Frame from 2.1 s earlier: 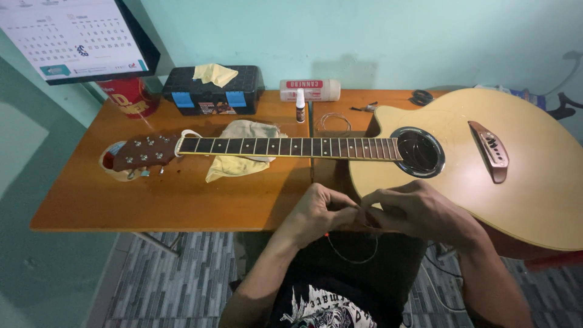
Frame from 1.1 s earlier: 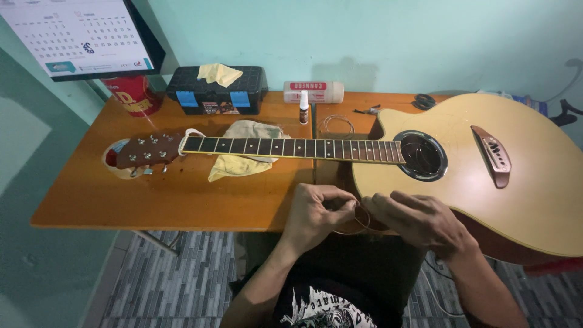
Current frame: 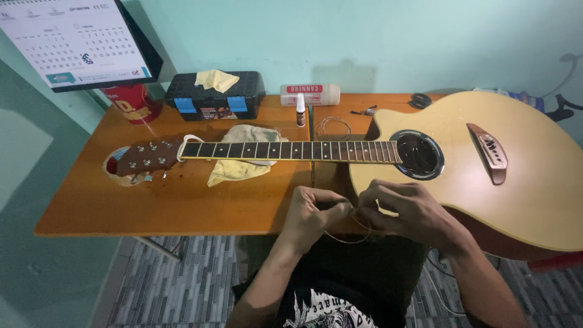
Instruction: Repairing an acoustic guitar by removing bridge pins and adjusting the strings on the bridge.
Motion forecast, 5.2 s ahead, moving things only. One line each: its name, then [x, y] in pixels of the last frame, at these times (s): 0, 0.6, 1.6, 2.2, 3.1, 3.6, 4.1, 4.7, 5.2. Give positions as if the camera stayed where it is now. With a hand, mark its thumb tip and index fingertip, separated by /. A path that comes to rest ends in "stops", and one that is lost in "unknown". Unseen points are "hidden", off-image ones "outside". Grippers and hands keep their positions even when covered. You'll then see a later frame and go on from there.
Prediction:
coiled guitar string with orange tag: [349, 224] [359, 224] [371, 232] [354, 234] [346, 233] [361, 235] [362, 224] [364, 231] [357, 231]
left hand: [349, 204]/[353, 203] [351, 200]/[357, 194] [365, 203]/[364, 196] [353, 203]/[358, 199] [353, 203]/[356, 199] [359, 207]/[364, 201] [368, 210]/[370, 202] [365, 199]/[378, 202] [377, 210]/[369, 199]
right hand: [361, 214]/[355, 208] [371, 193]/[367, 189] [367, 195]/[367, 192] [362, 200]/[364, 199] [370, 210]/[365, 206] [373, 203]/[370, 199] [376, 201]/[373, 198] [374, 205]/[371, 200] [371, 208]/[366, 203]

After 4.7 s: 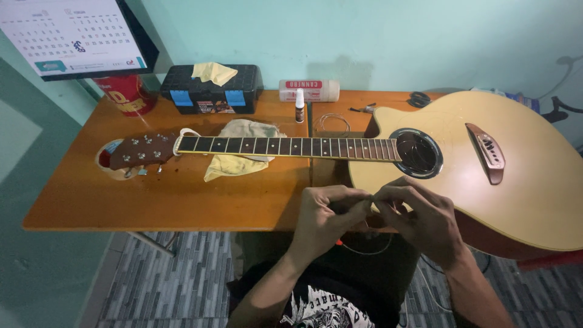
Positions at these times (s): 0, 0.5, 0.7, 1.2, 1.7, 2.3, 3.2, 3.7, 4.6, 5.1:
coiled guitar string with orange tag: [365, 229] [358, 229] [355, 229] [363, 235] [359, 253] [371, 237] [365, 229] [355, 201] [364, 207] [358, 212]
left hand: [368, 197]/[380, 200] [378, 208]/[370, 197] [378, 222]/[372, 201] [378, 217]/[371, 204] [368, 211]/[378, 221] [366, 212]/[373, 210] [366, 210]/[375, 208] [345, 196]/[347, 179] [358, 189]/[368, 190] [351, 197]/[357, 188]
right hand: [375, 203]/[373, 198] [372, 206]/[368, 201] [374, 210]/[369, 204] [381, 206]/[379, 199] [379, 207]/[377, 203] [382, 206]/[379, 205] [383, 203]/[380, 198] [376, 209]/[373, 201] [378, 186]/[386, 186] [361, 197]/[372, 194]

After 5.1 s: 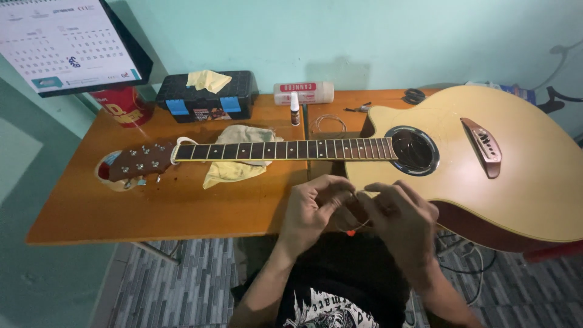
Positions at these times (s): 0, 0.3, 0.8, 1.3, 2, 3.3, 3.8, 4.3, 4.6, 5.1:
coiled guitar string with orange tag: [356, 211] [362, 211] [354, 207] [344, 208] [351, 216] [355, 208] [350, 203] [352, 226] [354, 217] [348, 204]
left hand: [348, 197]/[353, 188] [349, 188]/[354, 183] [351, 195]/[358, 185] [340, 184]/[349, 182] [345, 194]/[356, 205] [344, 190]/[346, 194] [343, 189]/[347, 188] [352, 195]/[357, 196] [350, 203]/[356, 182] [329, 188]/[334, 165]
right hand: [359, 196]/[369, 192] [381, 188]/[377, 170] [366, 182]/[358, 176] [369, 186]/[360, 182] [369, 189]/[363, 190] [378, 186]/[374, 183] [364, 191]/[359, 187] [375, 193]/[371, 186] [383, 180]/[377, 174] [363, 199]/[365, 184]

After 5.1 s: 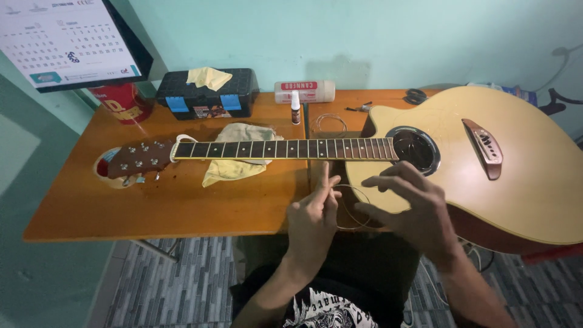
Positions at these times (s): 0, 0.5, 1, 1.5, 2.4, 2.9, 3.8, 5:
coiled guitar string with orange tag: [349, 207] [359, 208] [357, 211] [355, 218] [362, 205] [342, 203] [353, 227] [356, 205]
left hand: [330, 190]/[335, 167] [360, 193]/[366, 189] [356, 194]/[355, 195] [355, 208]/[355, 206] [340, 187]/[343, 183] [334, 184]/[340, 185] [349, 204]/[352, 200] [359, 189]/[356, 181]
right hand: [364, 202]/[366, 187] [364, 192]/[362, 199] [358, 214]/[359, 207] [363, 204]/[357, 208] [371, 205]/[360, 191] [377, 198]/[371, 201] [370, 203]/[366, 204] [361, 193]/[360, 195]

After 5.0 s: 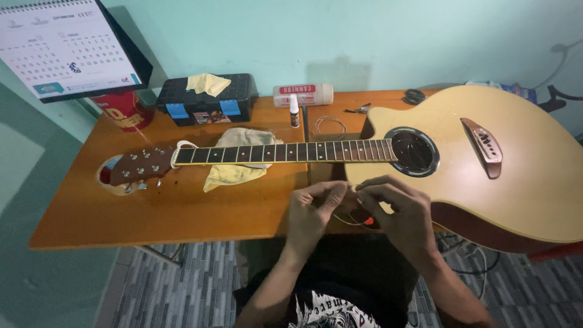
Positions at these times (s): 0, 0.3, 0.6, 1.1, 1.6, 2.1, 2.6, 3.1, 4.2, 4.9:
coiled guitar string with orange tag: [353, 206] [356, 211] [351, 214] [350, 219] [344, 228] [349, 220] [357, 208] [353, 215] [347, 219] [350, 226]
left hand: [356, 190]/[353, 182] [353, 199]/[355, 191] [350, 195]/[348, 197] [345, 198]/[342, 191] [343, 199]/[342, 196] [340, 201]/[347, 196] [345, 202]/[347, 195] [348, 202]/[352, 195] [345, 205]/[343, 196] [344, 211]/[347, 208]
right hand: [358, 194]/[358, 196] [364, 189]/[357, 192] [375, 196]/[360, 187] [355, 198]/[352, 187] [366, 202]/[355, 200] [370, 198]/[363, 191] [363, 194]/[361, 192] [355, 196]/[347, 193] [358, 205]/[353, 204] [358, 207]/[356, 206]

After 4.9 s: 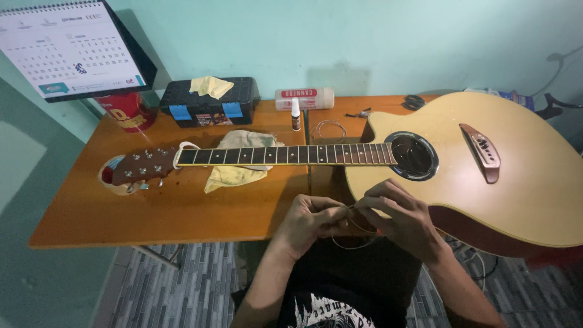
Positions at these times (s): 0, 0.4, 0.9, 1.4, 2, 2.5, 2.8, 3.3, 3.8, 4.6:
coiled guitar string with orange tag: [353, 228] [349, 239] [343, 234] [347, 233] [346, 232] [349, 239] [361, 221] [364, 213] [366, 216] [358, 216]
left hand: [346, 212]/[350, 210] [344, 220]/[348, 215] [341, 220]/[344, 213] [343, 217]/[346, 208] [344, 214]/[347, 211] [343, 221]/[346, 213] [350, 203]/[352, 197] [346, 203]/[354, 198] [352, 209]/[358, 202] [342, 201]/[357, 201]
right hand: [360, 209]/[359, 208] [362, 224]/[357, 221] [360, 226]/[353, 225] [366, 214]/[363, 213] [372, 217]/[370, 212] [378, 227]/[372, 228] [373, 205]/[368, 183] [380, 191]/[367, 190] [378, 190]/[363, 183] [371, 201]/[355, 184]

